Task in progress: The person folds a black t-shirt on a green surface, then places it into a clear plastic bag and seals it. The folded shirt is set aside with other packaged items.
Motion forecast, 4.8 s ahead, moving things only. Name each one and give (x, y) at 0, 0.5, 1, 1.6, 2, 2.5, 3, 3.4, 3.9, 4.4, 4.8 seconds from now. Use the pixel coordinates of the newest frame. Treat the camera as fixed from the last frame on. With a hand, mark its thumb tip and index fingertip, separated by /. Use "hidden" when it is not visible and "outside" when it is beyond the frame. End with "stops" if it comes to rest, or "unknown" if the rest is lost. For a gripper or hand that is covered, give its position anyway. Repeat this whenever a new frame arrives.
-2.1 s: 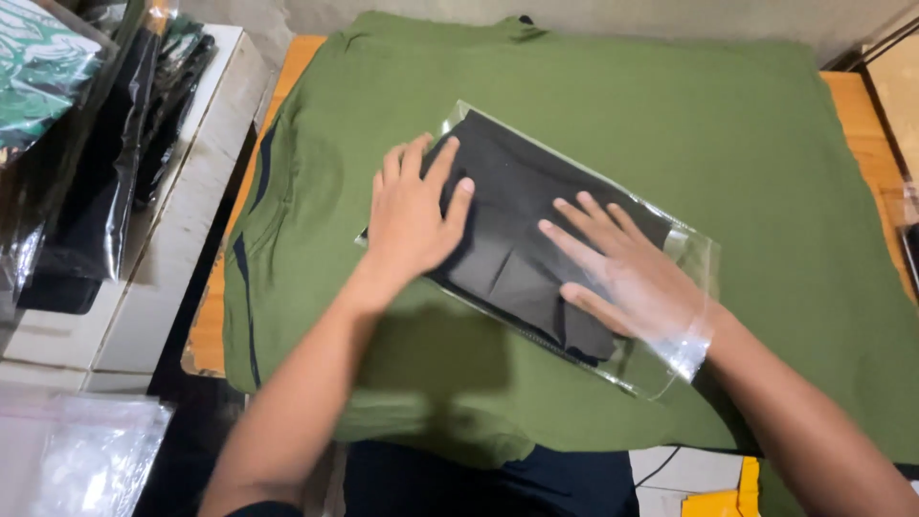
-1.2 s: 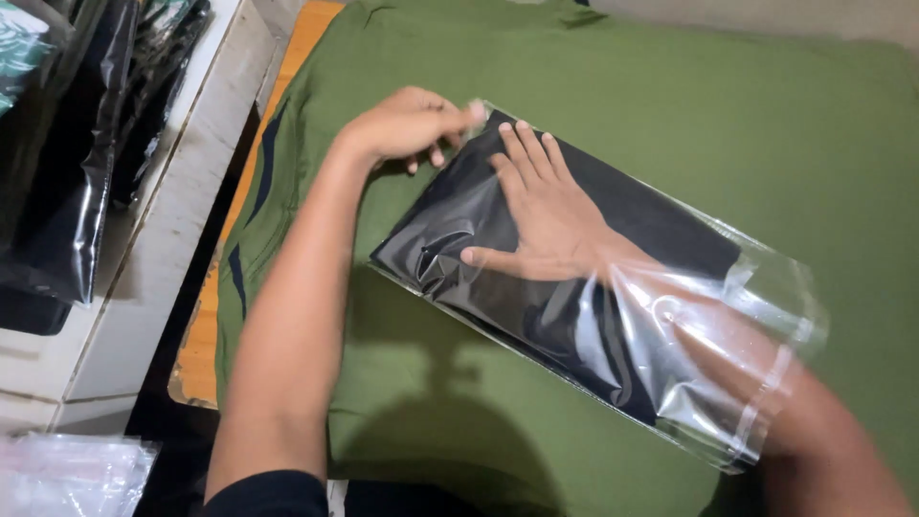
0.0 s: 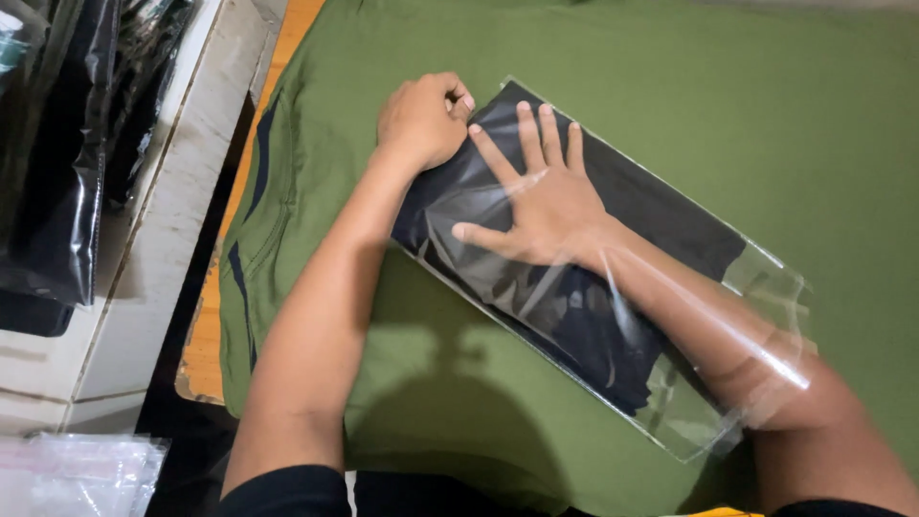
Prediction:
folded black t-shirt in clear plastic bag: (586, 261) (582, 243) (537, 211) (539, 213) (534, 211) (540, 206) (531, 210) (531, 212) (538, 217) (539, 222) (537, 247)
left hand: (465, 101)/(467, 111) (468, 86)/(443, 115) (496, 105)/(488, 61) (504, 111)/(490, 64) (508, 126)/(490, 69) (509, 130)/(507, 75) (576, 302)/(561, 176) (575, 301)/(554, 178) (544, 217)/(502, 124) (690, 452)/(707, 420) (682, 477)/(696, 440)
right hand: (455, 233)/(470, 130) (532, 297)/(538, 176) (553, 323)/(605, 168) (558, 326)/(623, 175) (572, 340)/(620, 182) (589, 366)/(652, 207) (590, 351)/(580, 254) (598, 359)/(588, 258) (690, 288)/(694, 255) (659, 322)/(630, 268) (631, 372)/(621, 311)

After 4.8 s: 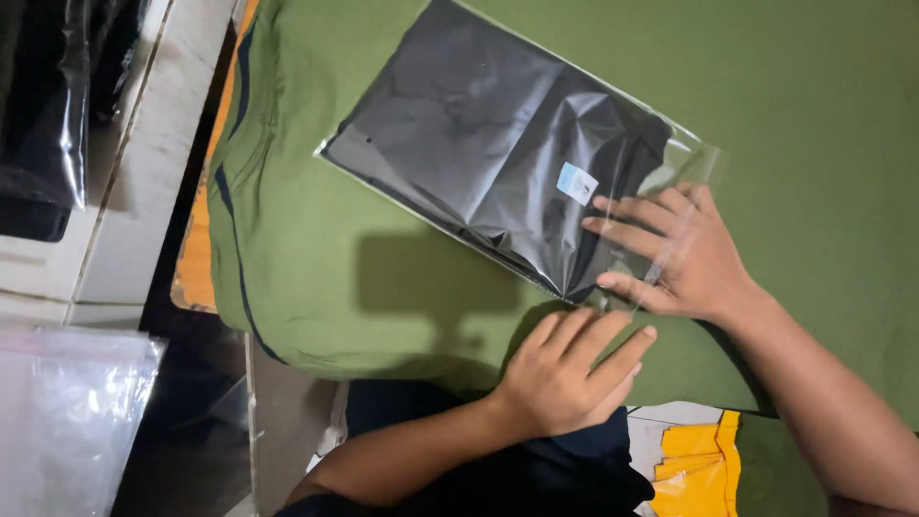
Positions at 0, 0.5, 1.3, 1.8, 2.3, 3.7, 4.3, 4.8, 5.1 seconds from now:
folded black t-shirt in clear plastic bag: (508, 151) (503, 157) (510, 155) (522, 155) (513, 162) (655, 243) (665, 247) (668, 247) (674, 250)
left hand: (635, 362)/(649, 326) (618, 373)/(606, 329) (614, 369)/(604, 342) (512, 251)/(509, 190) (427, 195)/(400, 130) (509, 272)/(510, 209) (533, 280)/(513, 242) (545, 280)/(522, 240) (550, 281)/(526, 242)
right hand: (597, 278)/(590, 221) (578, 280)/(555, 211) (590, 280)/(577, 226) (744, 249)/(749, 255) (476, 213)/(538, 96) (756, 291)/(844, 260) unknown

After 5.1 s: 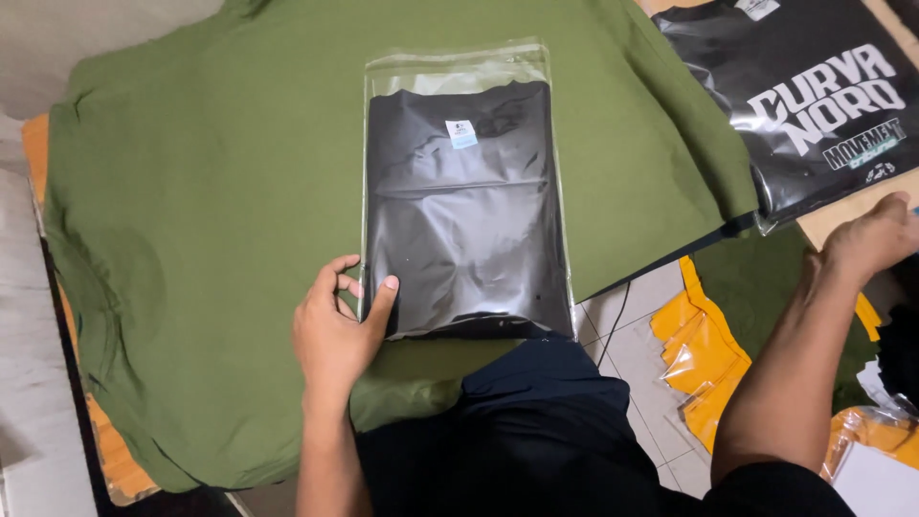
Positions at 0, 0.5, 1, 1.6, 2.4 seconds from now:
bagged black t-shirt with white Curva Nord print: (797, 98) (797, 98) (829, 98) (850, 73) (832, 86)
light wooden board: (850, 210) (847, 210) outside stops
left hand: (389, 283)/(359, 264) (406, 281)/(381, 264) (411, 283)/(384, 266) (407, 286)/(375, 261) (400, 271)/(355, 239)
right hand: (901, 196)/(904, 229) (876, 205)/(886, 230) (790, 100)/(828, 63) (807, 82)/(856, 46) outside

